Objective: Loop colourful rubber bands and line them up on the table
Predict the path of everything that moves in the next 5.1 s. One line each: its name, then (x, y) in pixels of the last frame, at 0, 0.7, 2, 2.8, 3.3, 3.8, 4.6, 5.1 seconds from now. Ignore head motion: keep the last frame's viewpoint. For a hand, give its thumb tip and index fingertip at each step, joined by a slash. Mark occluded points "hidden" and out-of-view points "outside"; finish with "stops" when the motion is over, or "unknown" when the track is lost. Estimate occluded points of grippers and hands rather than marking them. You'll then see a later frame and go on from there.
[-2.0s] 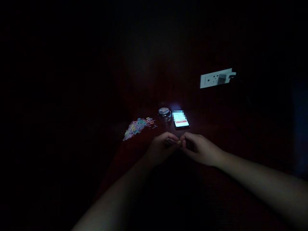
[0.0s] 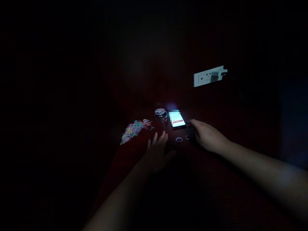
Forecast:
lavender rubber band: (188, 137) (188, 137) hidden (183, 142) (182, 142) (183, 142) (184, 142) hidden
coral pink rubber band: hidden hidden hidden hidden hidden hidden (148, 124) (172, 137)
right hand: (193, 133)/(185, 126) (189, 136)/(188, 138) unknown

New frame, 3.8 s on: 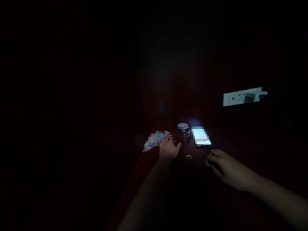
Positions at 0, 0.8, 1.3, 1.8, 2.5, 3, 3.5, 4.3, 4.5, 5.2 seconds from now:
coral pink rubber band: hidden (170, 137) (196, 155) (203, 160) (217, 153) (212, 163) (211, 162) (205, 166) stops
left hand: (181, 143)/(172, 137) (171, 140)/(171, 136) (196, 156)/(195, 156) (203, 163)/(199, 162) (186, 158)/(192, 150) (188, 166)/(194, 155) (191, 166)/(195, 158) (204, 170)/(205, 161) (205, 168)/(205, 163) (205, 166)/(205, 163)

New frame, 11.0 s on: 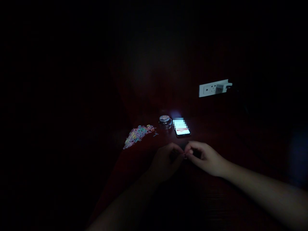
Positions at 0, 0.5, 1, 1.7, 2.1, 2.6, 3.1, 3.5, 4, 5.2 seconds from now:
coral pink rubber band: (185, 155) (198, 146) (200, 148) (202, 147) stops
left hand: (184, 155)/(183, 154) (186, 165)/(187, 158) (184, 163)/(176, 147) (187, 166)/(178, 147) (185, 163)/(176, 145) (173, 148)/(166, 137) (151, 135)/(146, 131) (150, 132)/(146, 129) (144, 131)/(141, 126) (144, 128)/(142, 130)
right hand: (186, 154)/(186, 157) (197, 144)/(201, 148) (199, 146)/(199, 146) (193, 151)/(188, 146) (187, 168)/(185, 148) (185, 168)/(182, 145) (186, 168)/(181, 146) stops

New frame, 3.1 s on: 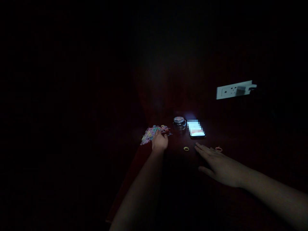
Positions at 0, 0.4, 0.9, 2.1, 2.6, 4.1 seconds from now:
left hand: (166, 135)/(161, 131) (164, 132)/(161, 129) (159, 130)/(157, 126) (159, 128)/(157, 129) (154, 126)/(155, 126) (181, 147)/(181, 147)
right hand: (199, 168)/(195, 147) (200, 169)/(195, 148) (200, 169)/(194, 148) (199, 168)/(194, 147) (200, 168)/(194, 148) (201, 161)/(199, 141)

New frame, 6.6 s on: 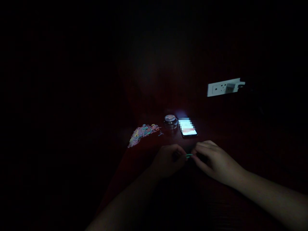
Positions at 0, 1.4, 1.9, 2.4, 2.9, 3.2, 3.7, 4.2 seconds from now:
green rubber band: (189, 155) hidden hidden hidden hidden (167, 150) stops
left hand: (186, 156)/(186, 158) (177, 163)/(169, 147) (183, 164)/(171, 147) (185, 164)/(172, 145) (183, 162)/(173, 145) (194, 173)/(188, 148) (197, 175)/(189, 149) (200, 176)/(189, 151)
right hand: (194, 157)/(193, 159) (188, 168)/(180, 150) (187, 173)/(180, 151) (187, 173)/(179, 150) (187, 171)/(180, 151) (204, 156)/(206, 134) (197, 157)/(200, 139) (197, 162)/(200, 144)

